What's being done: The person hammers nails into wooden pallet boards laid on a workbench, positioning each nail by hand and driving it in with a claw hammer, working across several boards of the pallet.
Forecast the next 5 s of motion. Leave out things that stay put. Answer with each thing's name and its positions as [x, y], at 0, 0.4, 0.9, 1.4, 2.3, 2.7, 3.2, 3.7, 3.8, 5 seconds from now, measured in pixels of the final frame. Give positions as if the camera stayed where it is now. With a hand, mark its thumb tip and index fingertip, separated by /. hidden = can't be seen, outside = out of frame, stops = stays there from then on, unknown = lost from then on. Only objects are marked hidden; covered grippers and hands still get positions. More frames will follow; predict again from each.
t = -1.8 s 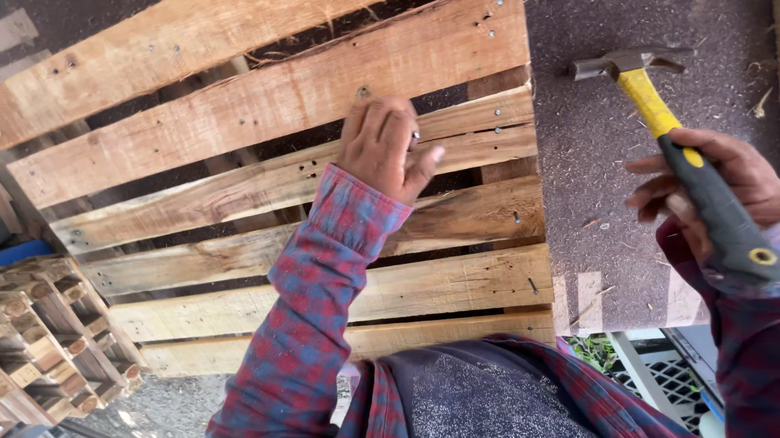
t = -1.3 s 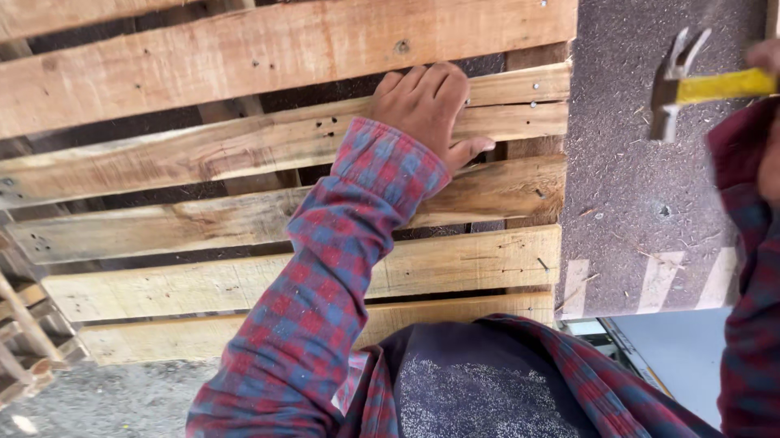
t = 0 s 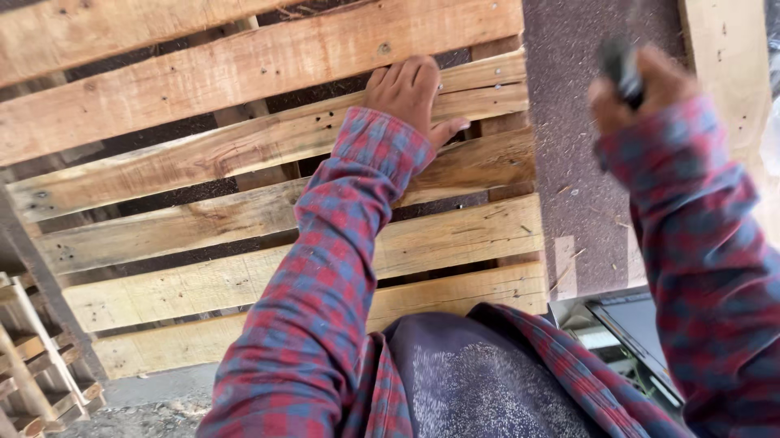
claw hammer with yellow and black handle: [622, 67] [718, 211] [718, 211] [718, 211] [486, 137] [433, 120] [284, 156] [135, 239] [159, 227] [266, 199]
wooden pallet: [299, 140] [316, 158] [299, 163] [245, 273] [62, 334] outside outside outside outside outside
left hand: [462, 124]/[432, 74] [551, 240]/[502, 206] [547, 279]/[499, 243] outside unknown
right hand: [606, 88]/[614, 87] [540, 187]/[526, 157] [480, 206]/[477, 137] outside [483, 185]/[469, 151] [458, 172]/[443, 137] [353, 206]/[322, 176] [206, 268]/[175, 257] [214, 249]/[181, 250] [218, 244]/[192, 256]

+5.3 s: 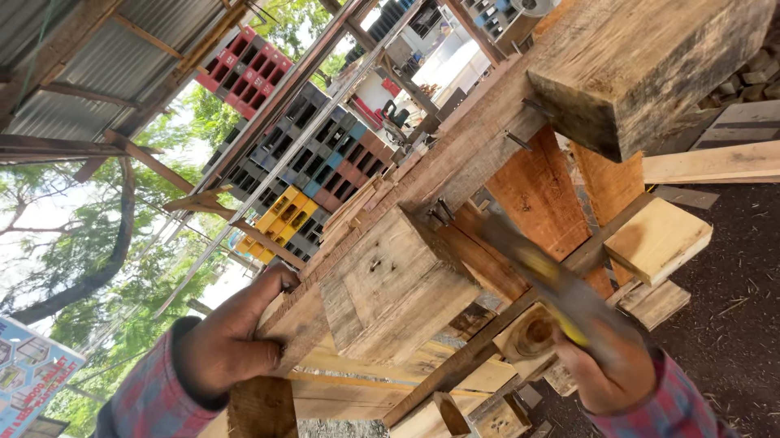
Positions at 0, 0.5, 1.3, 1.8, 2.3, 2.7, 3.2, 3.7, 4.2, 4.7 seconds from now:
claw hammer with yellow and black handle: [563, 310] [639, 403] outside hidden hidden hidden hidden hidden hidden hidden
wooden pallet: [461, 247] [461, 244] [549, 300] outside outside outside stops
steel nail: hidden hidden [325, 371] hidden hidden hidden outside hidden hidden hidden
left hand: [276, 351]/[311, 288] [276, 349]/[314, 284] outside/[339, 404] unknown
right hand: [568, 335]/[557, 327] [563, 338]/[566, 315] outside unknown

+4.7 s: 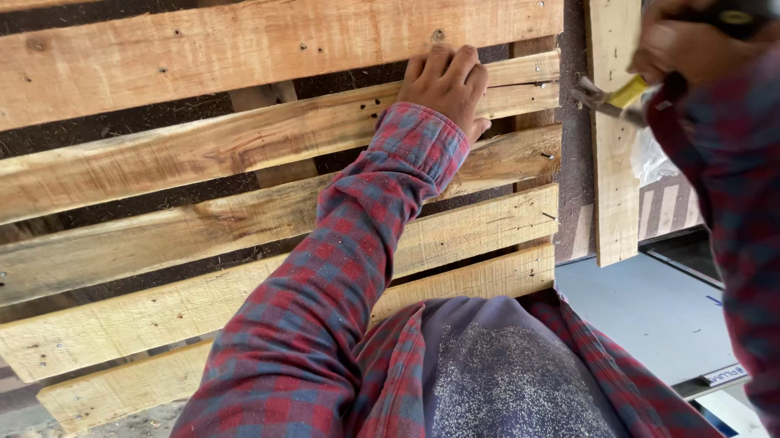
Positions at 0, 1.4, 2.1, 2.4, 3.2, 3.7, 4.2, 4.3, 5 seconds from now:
claw hammer with yellow and black handle: [640, 88] hidden [724, 158] [727, 176] [644, 180] [663, 85] stops
long steel nail: [539, 85] hidden hidden [565, 155] [634, 115] stops
steel nail: hidden hidden hidden hidden hidden hidden [501, 90] [508, 80] [558, 87]
left hand: [484, 123]/[476, 70] [487, 135]/[479, 88] [581, 132]/[564, 131] [582, 157]/[578, 169] [488, 127]/[473, 53] [499, 127]/[474, 60] [510, 130]/[494, 62] [518, 121]/[502, 67] [541, 96]/[555, 85]
right hand: [636, 44]/[634, 58] [598, 113]/[599, 115] [745, 145]/[734, 148] [747, 149]/[733, 152] [665, 169]/[669, 151] [541, 119]/[550, 44] [539, 119]/[559, 50] stops

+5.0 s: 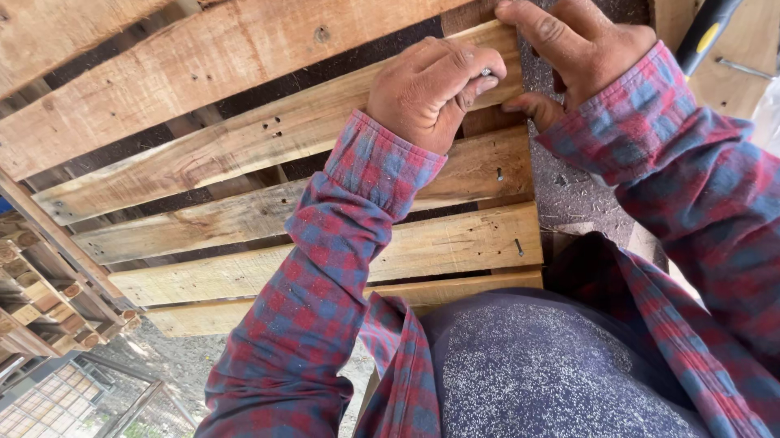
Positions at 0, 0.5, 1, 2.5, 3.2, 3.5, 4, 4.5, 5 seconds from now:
claw hammer with yellow and black handle: [692, 55] [692, 55] [692, 55] [692, 55] [724, 136] [696, 127] [590, 121] [624, 113] [723, 240]
steel nail: [486, 74] [493, 81] [474, 80] [474, 87] stops
left hand: [490, 78]/[499, 64] [486, 81]/[502, 75] [475, 82]/[488, 76] [465, 116]/[424, 18] [481, 110]/[434, 29] [483, 108]/[437, 34] [486, 109]/[436, 34] [489, 103]/[440, 27] [484, 107]/[436, 20]
right hand: [509, 108]/outside [508, 107]/outside [501, 107]/outside [628, 96]/[628, 13] [753, 164]/[769, 129] [726, 178]/[758, 148] [640, 139]/[670, 124] [696, 165]/[713, 144] [762, 164]/[764, 151]

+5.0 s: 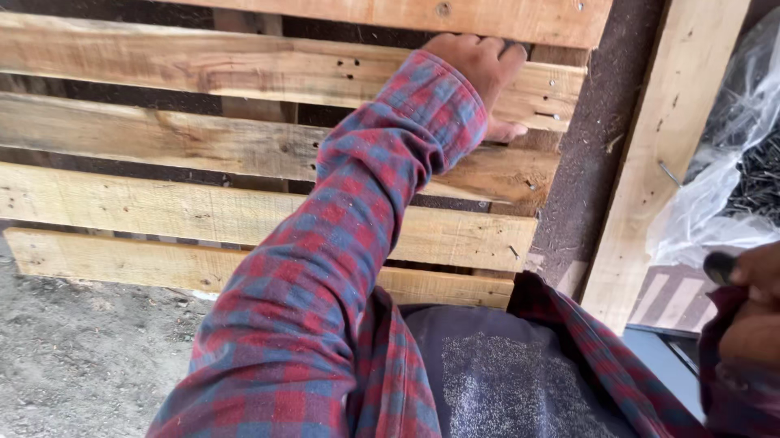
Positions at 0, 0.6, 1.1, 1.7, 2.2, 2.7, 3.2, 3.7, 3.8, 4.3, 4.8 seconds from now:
claw hammer with yellow and black handle: [721, 266] [675, 173] [681, 255] [691, 271] [605, 167] outside [603, 177] [771, 194] [696, 190] [646, 173] [629, 165]
right hand: [708, 235]/[702, 230] [652, 212]/[647, 222] [677, 245]/[670, 244] [689, 248]/[680, 248] [621, 211]/[629, 223] [663, 221]/[656, 239] [634, 227]/[636, 221] [669, 221]/[664, 218] [637, 208]/[640, 210] [630, 188]/[635, 203] [616, 194]/[627, 165]

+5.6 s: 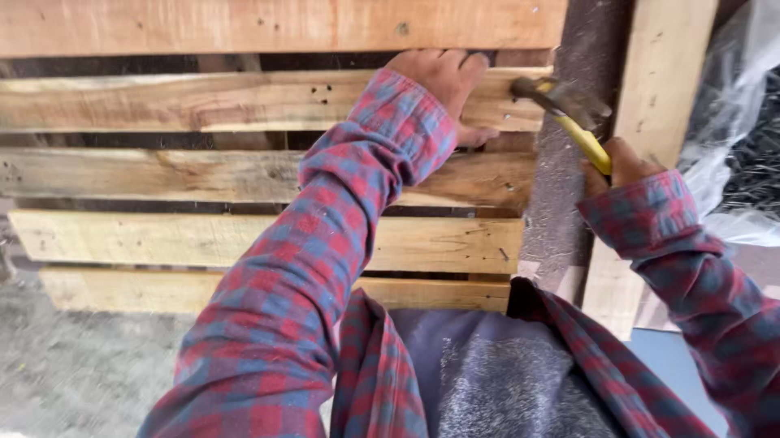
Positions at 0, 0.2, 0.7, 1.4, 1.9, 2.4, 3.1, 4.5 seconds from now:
claw hammer with yellow and black handle: [585, 140] [583, 130] [622, 240] [595, 213] [732, 301] [566, 222] [577, 231] [536, 311]
left hand: [493, 145]/[468, 77] [487, 140]/[467, 72] [452, 172]/[422, 136] [452, 167]/[417, 136] [454, 167]/[420, 135] [451, 165]/[420, 134] [456, 168]/[424, 138] [439, 207]/[427, 156]
right hand: [593, 163]/[612, 159] [597, 185]/[610, 179] [615, 282]/[620, 278] [604, 267]/[613, 268] [605, 287]/[618, 293] [582, 280]/[591, 278] [589, 282]/[602, 286] [535, 354]/[544, 352]

